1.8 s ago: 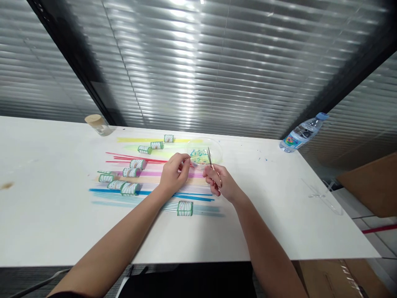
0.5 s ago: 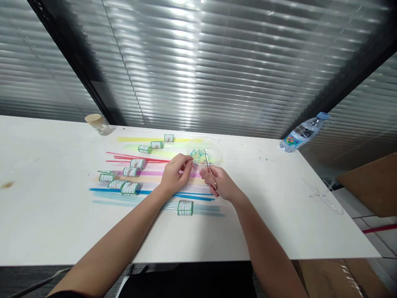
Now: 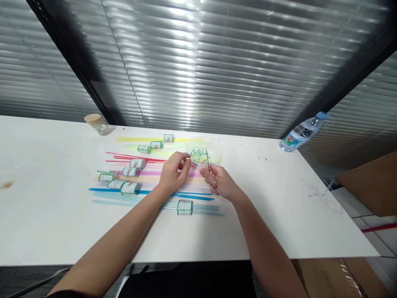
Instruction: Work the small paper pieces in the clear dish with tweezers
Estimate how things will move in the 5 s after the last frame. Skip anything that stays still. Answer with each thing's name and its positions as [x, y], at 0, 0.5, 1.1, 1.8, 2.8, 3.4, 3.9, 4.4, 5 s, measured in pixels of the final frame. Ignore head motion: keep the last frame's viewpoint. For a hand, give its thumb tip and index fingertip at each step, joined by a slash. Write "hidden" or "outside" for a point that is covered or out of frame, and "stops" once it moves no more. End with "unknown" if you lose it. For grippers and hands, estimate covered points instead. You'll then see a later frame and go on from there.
right hand: [199, 169]/[210, 177] [201, 167]/[211, 176] [201, 167]/[213, 179] [198, 170]/[208, 179] [198, 170]/[208, 178] [199, 170]/[211, 179] [198, 171]/[206, 179] [207, 163]/[204, 177] [194, 174]/[205, 179]

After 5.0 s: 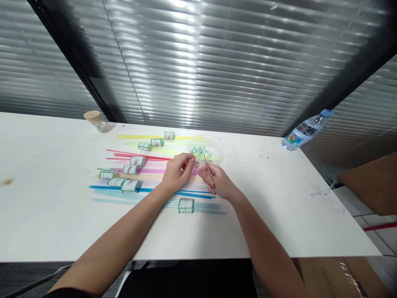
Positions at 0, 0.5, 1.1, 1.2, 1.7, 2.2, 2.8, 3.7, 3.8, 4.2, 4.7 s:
small rose-gold scissors: [209, 171] [208, 170] [208, 170] [208, 170] [208, 170] [209, 169] [215, 165] [214, 167] stops
right hand: [195, 173]/[206, 177] [196, 173]/[206, 178] [196, 173]/[207, 177] [196, 172]/[207, 177] [197, 172]/[207, 177] [198, 169]/[208, 176] [205, 163]/[216, 174] [202, 166]/[212, 175] [201, 167]/[212, 175] stops

